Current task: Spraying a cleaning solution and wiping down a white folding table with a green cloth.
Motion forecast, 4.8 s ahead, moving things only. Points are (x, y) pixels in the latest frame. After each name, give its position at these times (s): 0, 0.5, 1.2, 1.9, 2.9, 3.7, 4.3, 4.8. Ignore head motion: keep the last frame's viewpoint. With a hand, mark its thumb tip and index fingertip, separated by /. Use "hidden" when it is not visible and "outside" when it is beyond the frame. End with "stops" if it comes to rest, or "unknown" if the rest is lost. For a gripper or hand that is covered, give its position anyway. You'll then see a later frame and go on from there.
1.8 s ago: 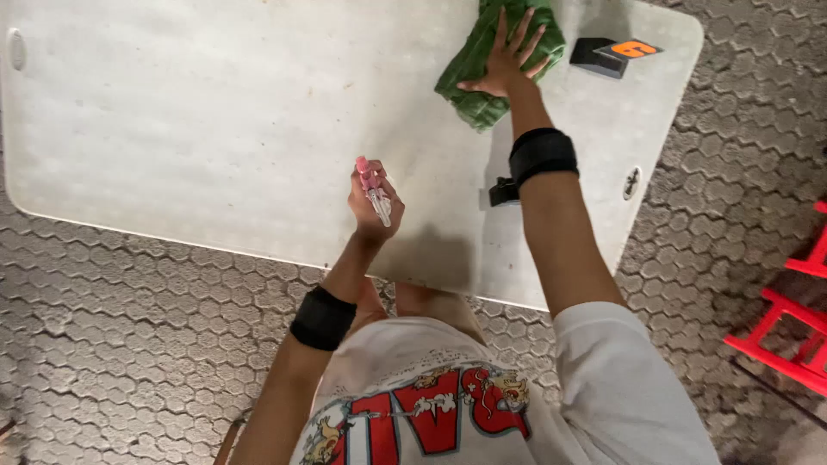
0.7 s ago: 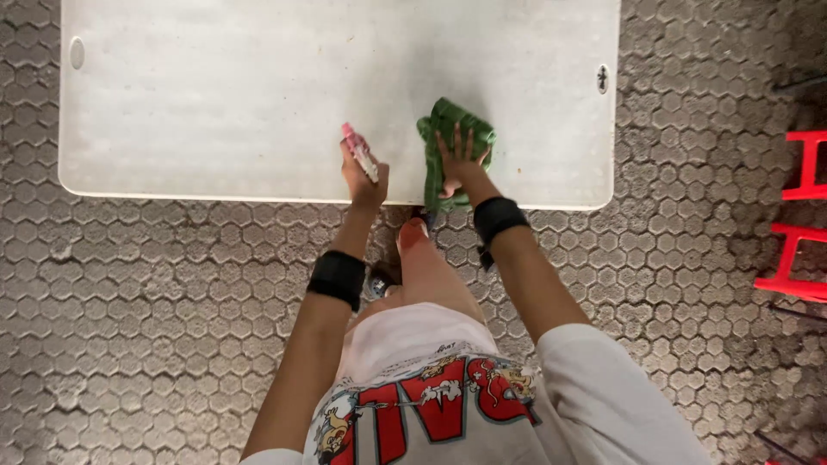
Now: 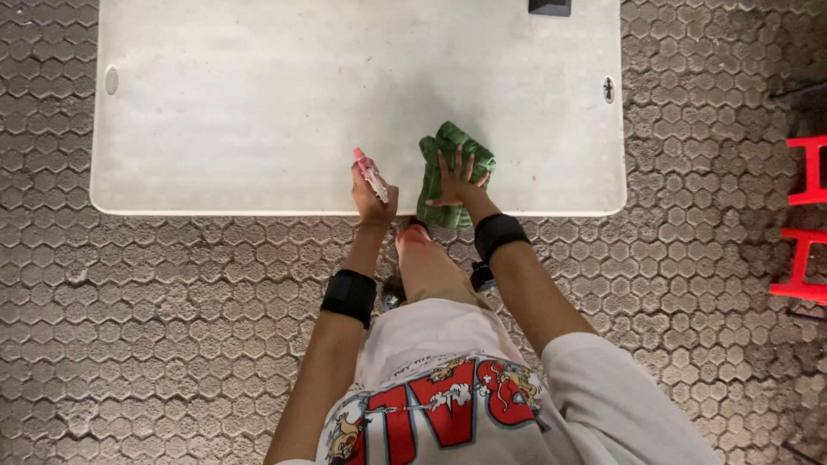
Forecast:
green cloth: (454, 172) (456, 140) (450, 93) (459, 170) (433, 183) (421, 169) (412, 159) (401, 198)
white spray bottle with pink nozzle: (372, 178) (371, 174) (378, 147) (367, 169) (343, 193) (321, 165) (325, 176) (320, 209)
left hand: (388, 183)/(369, 159) (387, 176)/(371, 156) (392, 151)/(374, 128) (379, 165)/(369, 151) (356, 189)/(347, 176) (328, 163)/(311, 152) (334, 170)/(323, 158) (332, 217)/(324, 190)
right hand: (425, 207)/(439, 152) (422, 173)/(442, 123) (420, 112)/(436, 61) (439, 194)/(441, 162) (416, 177)/(425, 158) unknown

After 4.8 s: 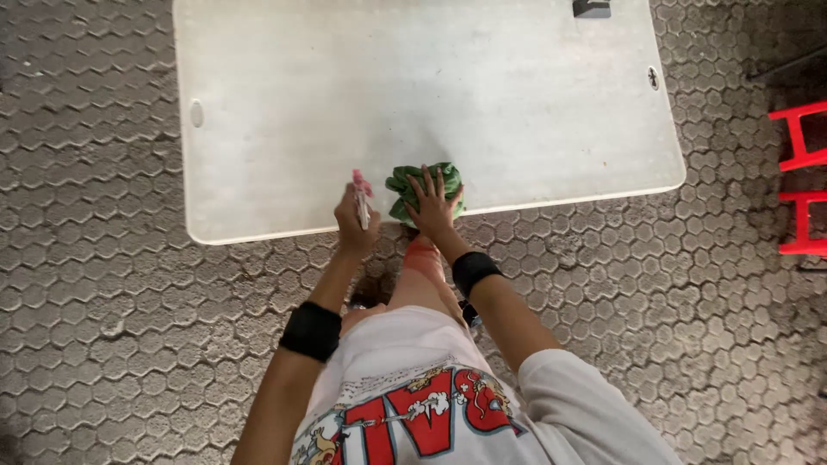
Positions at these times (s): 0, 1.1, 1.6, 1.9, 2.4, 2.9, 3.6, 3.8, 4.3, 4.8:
green cloth: (425, 192) (422, 163) (405, 90) (409, 106) (415, 136) (422, 200) (419, 199) (412, 192) (394, 130) (385, 103)
white spray bottle with pink nozzle: (362, 201) (365, 196) (359, 176) (358, 166) (364, 199) (354, 226) (322, 223) (315, 223) (333, 246) (331, 196)
left hand: (373, 208)/(364, 183) (374, 199)/(367, 185) (370, 181)/(351, 159) (368, 174)/(352, 152) (380, 200)/(365, 179) (368, 229)/(360, 213) (339, 223)/(331, 206) (328, 217)/(323, 206) (321, 230)/(330, 230) (339, 194)/(325, 183)
right hand: (404, 204)/(409, 174) (398, 170)/(405, 139) (385, 86)/(397, 65) unknown

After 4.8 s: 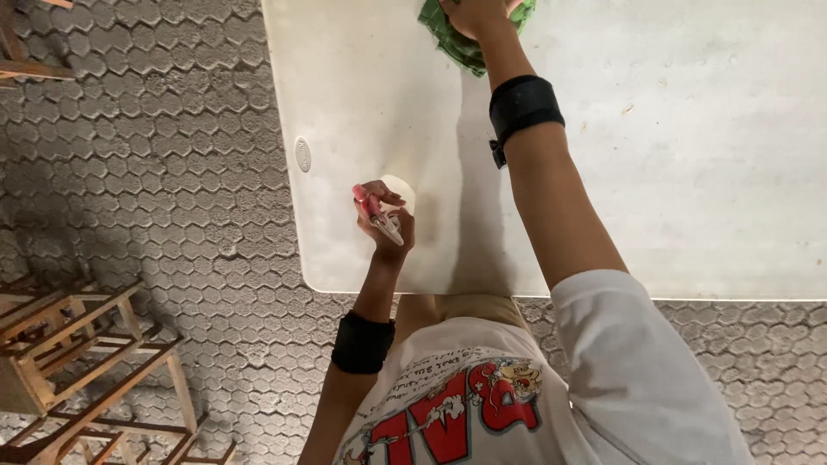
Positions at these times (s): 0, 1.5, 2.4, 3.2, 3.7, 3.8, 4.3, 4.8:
green cloth: (474, 26) (450, 208) (475, 241) (395, 228) (387, 91) (389, 66) (369, 61) (376, 182)
white spray bottle with pink nozzle: (386, 208) (421, 266) (628, 256) (532, 233) (468, 223) (452, 218) (455, 168) (479, 169)
left hand: (395, 204)/(381, 194) (439, 275)/(415, 247) (527, 244)/(510, 201) (443, 223)/(423, 186) (435, 76)/(413, 21) (435, 44)/outside (417, 64)/(399, 9) (426, 196)/(409, 149)
right hand: (443, 2)/outside (421, 273)/(418, 213) (583, 277)/(604, 230) (519, 241)/(521, 219) (444, 227)/(450, 197) (427, 220)/(448, 188) (436, 172)/(459, 141) (463, 177)/(487, 145)

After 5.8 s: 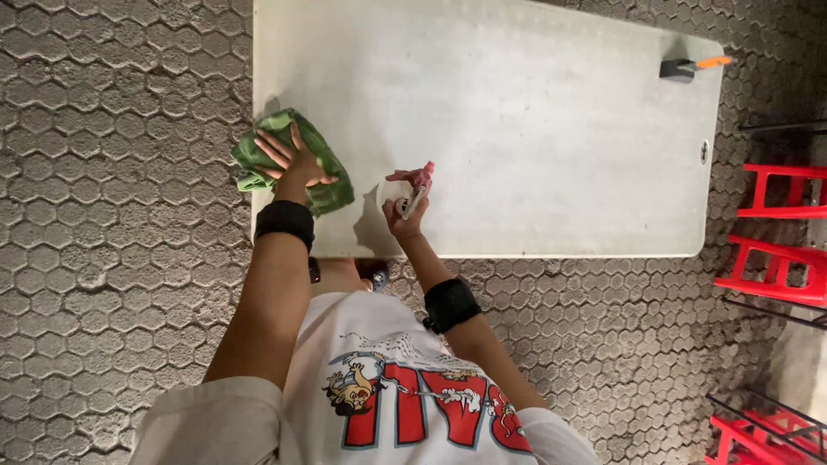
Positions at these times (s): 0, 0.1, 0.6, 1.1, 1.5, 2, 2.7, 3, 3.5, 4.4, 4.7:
green cloth: (292, 160) (297, 156) (321, 98) (317, 83) (306, 132) (297, 184) (295, 186) (302, 184) (320, 90) (332, 67) (329, 154)
white spray bottle with pink nozzle: (406, 195) (407, 191) (414, 162) (417, 159) (416, 164) (423, 190) (423, 195) (427, 184) (428, 157) (432, 156) (435, 198)
left hand: (339, 179)/(289, 123) (341, 168)/(290, 116) (358, 98)/(317, 74) (349, 109)/(339, 47) (331, 183)/(343, 104) (337, 233)/(327, 161) (337, 231)/(323, 161) (336, 220)/(330, 146) (356, 137)/(346, 56) (358, 122)/(369, 35) (348, 200)/(367, 123)
right hand: (390, 197)/(405, 174) (391, 192)/(406, 172) (395, 165)/(424, 146) (399, 157)/(443, 139) (400, 168)/(424, 142) (404, 192)/(432, 173) (407, 198)/(434, 179) (408, 186)/(438, 164) (411, 156)/(444, 134) (413, 156)/(438, 136) (416, 196)/(448, 179)

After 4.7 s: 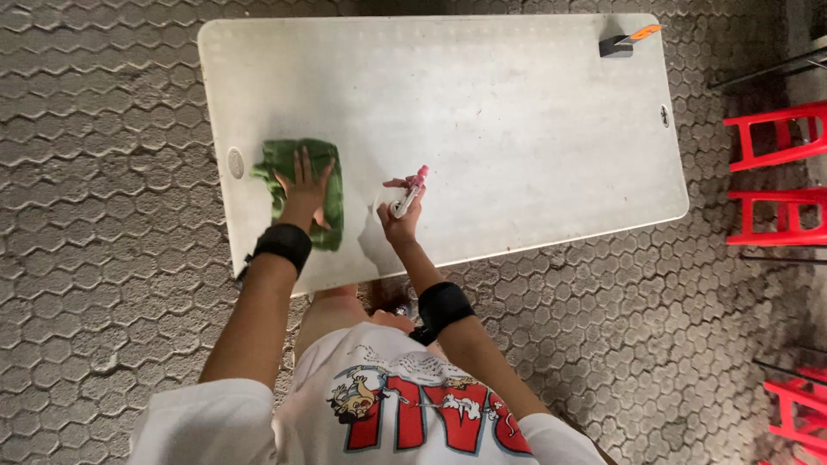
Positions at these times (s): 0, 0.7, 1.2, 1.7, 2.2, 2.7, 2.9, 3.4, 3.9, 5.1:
green cloth: (302, 191) (308, 216) (316, 221) (320, 181) (321, 140) (323, 181) (329, 247) (301, 291) (292, 287) (290, 222)
white spray bottle with pink nozzle: (401, 199) (414, 205) (423, 215) (415, 201) (407, 203) (408, 180) (399, 179) (350, 199) (367, 221) (353, 222)
left hand: (328, 231)/(330, 158) (356, 246)/(335, 195) (356, 247)/(335, 186) (364, 207)/(335, 145) (362, 160)/(335, 99) (364, 212)/(334, 145) (370, 260)/(329, 209) (344, 280)/(286, 259) (340, 281)/(276, 244) (289, 203)/(252, 203)
right hand: (384, 203)/(406, 178) (400, 216)/(416, 185) (411, 220)/(419, 186) (406, 207)/(415, 176) (409, 203)/(431, 173) (422, 171)/(436, 137) (399, 176)/(404, 147) (348, 204)/(339, 187) (365, 229)/(359, 205) (351, 229)/(345, 209)

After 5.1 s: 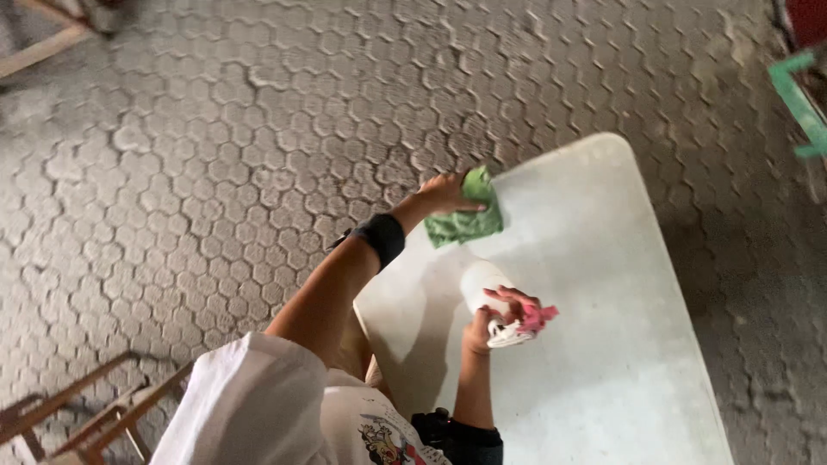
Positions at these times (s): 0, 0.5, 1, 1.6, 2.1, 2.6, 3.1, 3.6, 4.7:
green cloth: (463, 209) (360, 241) (390, 245) (516, 171) (458, 208) (342, 262) (360, 241) (476, 166) (427, 171)
white spray bottle with pink nozzle: (500, 306) (486, 287) (490, 287) (487, 295) (484, 317) (487, 303) (496, 305) (481, 302) (520, 252)
left hand: (484, 206)/(469, 165) (373, 251)/(369, 207) (411, 284)/(431, 235) (528, 215)/(563, 170) (461, 253)/(497, 215) (365, 307)/(381, 254) (385, 285)/(403, 232) (486, 218)/(517, 176) (440, 214)/(468, 171)
right hand: (492, 305)/(511, 295) (480, 286)/(507, 274) (486, 273)/(495, 266) (470, 296)/(488, 289) (480, 312)/(505, 308) (481, 305)/(504, 292) (489, 308)/(517, 296) (475, 303)/(496, 296) (542, 254)/(552, 241)

